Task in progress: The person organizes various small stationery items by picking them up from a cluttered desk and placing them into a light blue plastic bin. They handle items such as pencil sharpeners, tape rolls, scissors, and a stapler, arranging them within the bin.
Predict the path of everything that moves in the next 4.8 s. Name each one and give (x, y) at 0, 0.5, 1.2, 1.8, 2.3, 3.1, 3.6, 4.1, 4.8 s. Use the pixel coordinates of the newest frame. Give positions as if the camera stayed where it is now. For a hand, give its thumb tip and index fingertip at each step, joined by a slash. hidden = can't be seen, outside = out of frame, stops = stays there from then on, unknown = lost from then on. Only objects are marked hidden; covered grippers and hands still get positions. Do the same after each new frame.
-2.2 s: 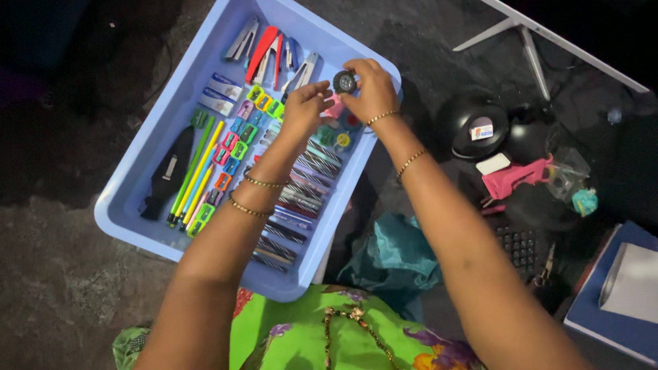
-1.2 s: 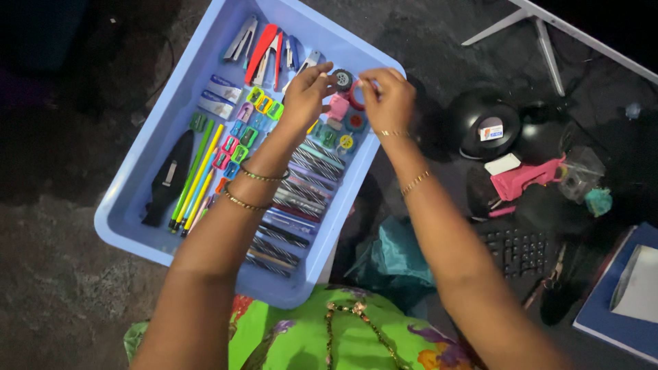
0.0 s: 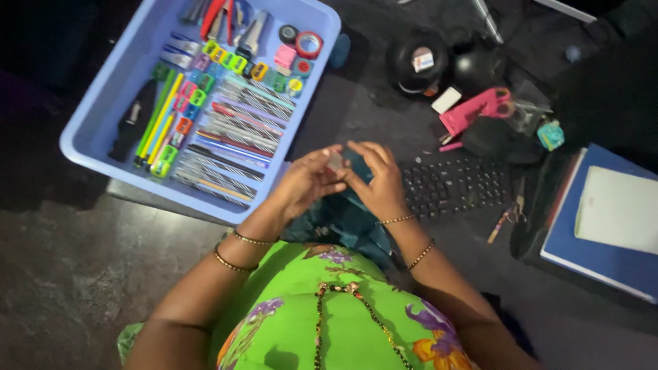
pink and white hexagonal eraser: (333, 161) (327, 159) (339, 160) (348, 156) (351, 161) (340, 173) (339, 174) (343, 174) (335, 167)
teal cloth: (344, 211) (344, 197) (351, 200) (352, 201) (345, 207) (340, 207) (339, 210) (343, 211) (330, 219)
left hand: (325, 151)/(341, 151) (317, 152)/(332, 145) (329, 161)/(348, 148) (341, 160)/(358, 152) (346, 166)/(359, 156) (351, 185)/(345, 157) (348, 189)/(345, 152) (350, 189)/(347, 152) (336, 180)/(337, 142)
right hand: (340, 172)/(351, 145) (364, 167)/(370, 168) (371, 175)/(358, 163) (363, 180)/(352, 163) (362, 188)/(352, 171) (360, 184)/(345, 170) (357, 185)/(345, 173) (367, 188)/(355, 174) (333, 181)/(341, 152)

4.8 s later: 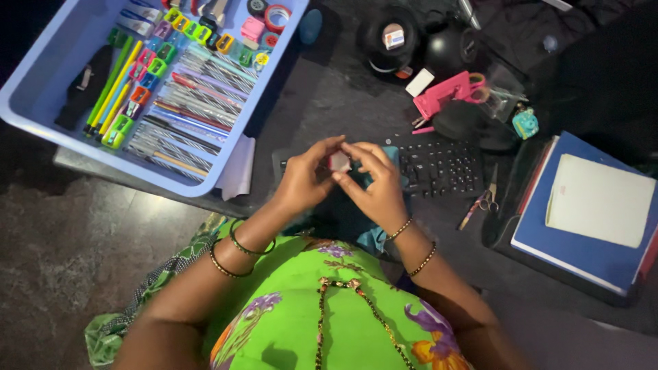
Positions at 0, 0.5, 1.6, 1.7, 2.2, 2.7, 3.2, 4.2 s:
pink and white hexagonal eraser: (338, 161) (307, 146) outside outside (225, 0) outside outside outside
left hand: (338, 175)/(341, 137) (325, 166)/(322, 125) (258, 53)/(255, 39) (257, 53)/(253, 37) (253, 52)/(257, 35) (251, 52)/(251, 33) (266, 79)/(279, 78) (328, 178)/(335, 144)
right hand: (335, 176)/(345, 147) (325, 165)/(329, 138) (258, 39)/(260, 10) (258, 38)/(259, 8) (255, 35)/(257, 10) (253, 31)/(254, 7) (284, 64)/(286, 53) (349, 127)/(358, 104)

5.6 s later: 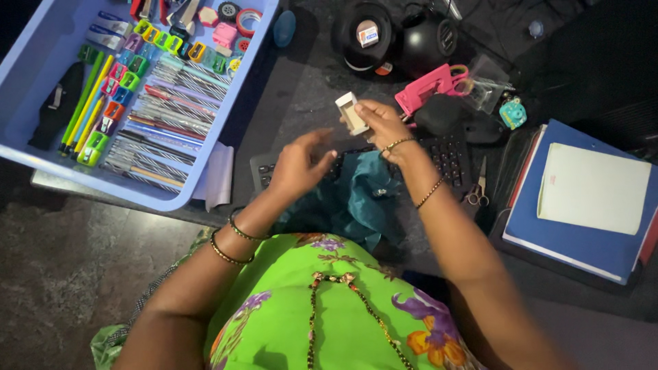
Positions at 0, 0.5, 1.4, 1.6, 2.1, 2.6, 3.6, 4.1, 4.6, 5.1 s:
teal cloth: (355, 195) (355, 195) (355, 195) (355, 195) (355, 184) (345, 191) (371, 153) (369, 148) (286, 133) (293, 151)
white rectangular eraser: (352, 113) (336, 149) (334, 154) (352, 166) hidden hidden hidden hidden hidden hidden
black oval case: (442, 113) (442, 113) (442, 113) (442, 113) (442, 113) (442, 113) (394, 55) (375, 67) (276, 123) (254, 127)
left hand: (335, 155)/(330, 129) (320, 134)/(320, 136) (321, 142)/(319, 138) (340, 157)/(340, 151) (341, 175)/(345, 132) (348, 161)/(343, 158) (392, 77)/(379, 45) (377, 67)/(364, 54) (275, 111)/(308, 118) (294, 150)/(273, 103)
right hand: (358, 106)/(345, 108) (339, 137)/(328, 131) (333, 164)/(334, 133) (346, 161)/(342, 144) (397, 224)/(393, 210) (347, 175)/(347, 139) (397, 144)/(385, 134) (400, 147)/(385, 139) (310, 157)/(297, 136) (349, 152)/(335, 136)

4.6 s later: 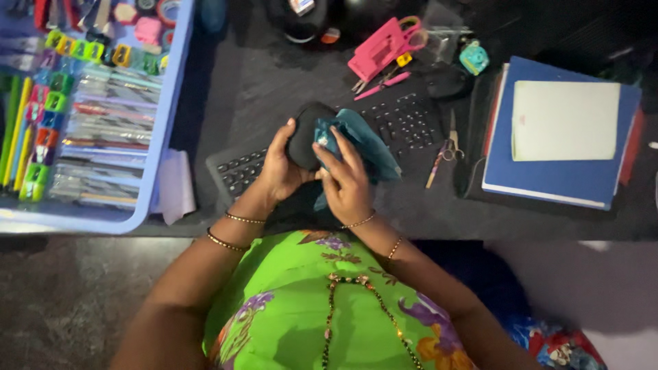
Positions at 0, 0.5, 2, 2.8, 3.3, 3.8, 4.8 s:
teal cloth: (355, 152) (339, 166) (346, 210) stops
black oval case: (308, 134) (287, 137) (284, 123) stops
purple-capped pencil: hidden hidden (439, 173) (365, 159) (299, 114) (240, 114) (252, 114)
small pointed metal tool: (372, 78) (372, 78) (372, 78) (372, 78) (372, 78) (372, 78) (362, 120)
left hand: (291, 118)/(325, 127) (309, 161)/(288, 110) (349, 147)/(345, 114) (354, 177)/(358, 155) (293, 125)/(293, 118) (230, 112)/(231, 105) (253, 108)/(259, 101)
right hand: (327, 169)/(316, 146) (365, 163)/(351, 146) (432, 183)/(439, 172) (361, 175)/(361, 162) (351, 170)/(349, 161) (393, 122)/(389, 117) (390, 103)/(394, 100)

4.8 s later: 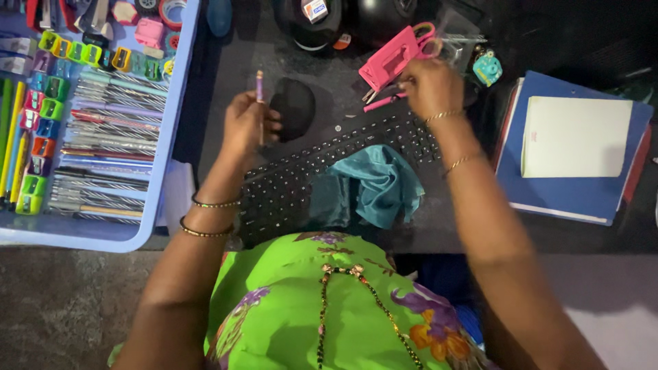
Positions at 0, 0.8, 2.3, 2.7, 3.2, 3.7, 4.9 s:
purple-capped pencil: (260, 103) (296, 123) (291, 122) (306, 98) hidden hidden hidden
small pointed metal tool: (376, 91) (286, 115) (280, 105) (302, 108) hidden hidden hidden
pink-handled scissors: (425, 41) (425, 41) (364, 67) (318, 144) (307, 160) (318, 163) (317, 170)
left hand: (261, 100)/(266, 93) (289, 113)/(303, 113) (296, 97)/(303, 98) (308, 102)/(320, 106) (315, 112)/(322, 131) (336, 132)/(332, 141) (337, 133)/(334, 144)
right hand: (402, 83)/(406, 79) (364, 96)/(358, 91) (379, 2)/(368, 10) (317, 55)/(311, 58) (315, 81)/(301, 75) (333, 90)/(324, 83) (354, 104)/(350, 90)

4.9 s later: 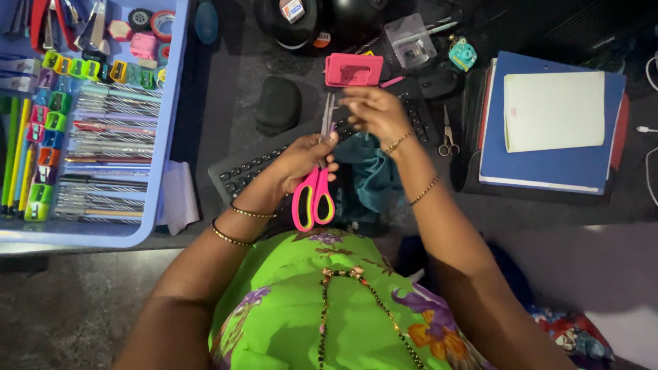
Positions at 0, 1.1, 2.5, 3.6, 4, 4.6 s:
pink-handled scissors: (319, 170) (323, 170) (328, 173) (389, 128) (447, 154) (447, 143)
small metal scissors: (447, 137) (449, 132) (331, 158) (330, 162) (333, 163) (323, 163)
left hand: (336, 135)/(334, 146) (333, 132)/(331, 145) (319, 131)/(336, 138) (330, 131)/(334, 138) (329, 136)/(333, 140) (325, 139)/(333, 144)
right hand: (353, 106)/(348, 93) (436, 137)/(450, 122) (340, 155)/(339, 146) (395, 155)/(402, 134) (443, 175)/(452, 162) (402, 164)/(411, 149)

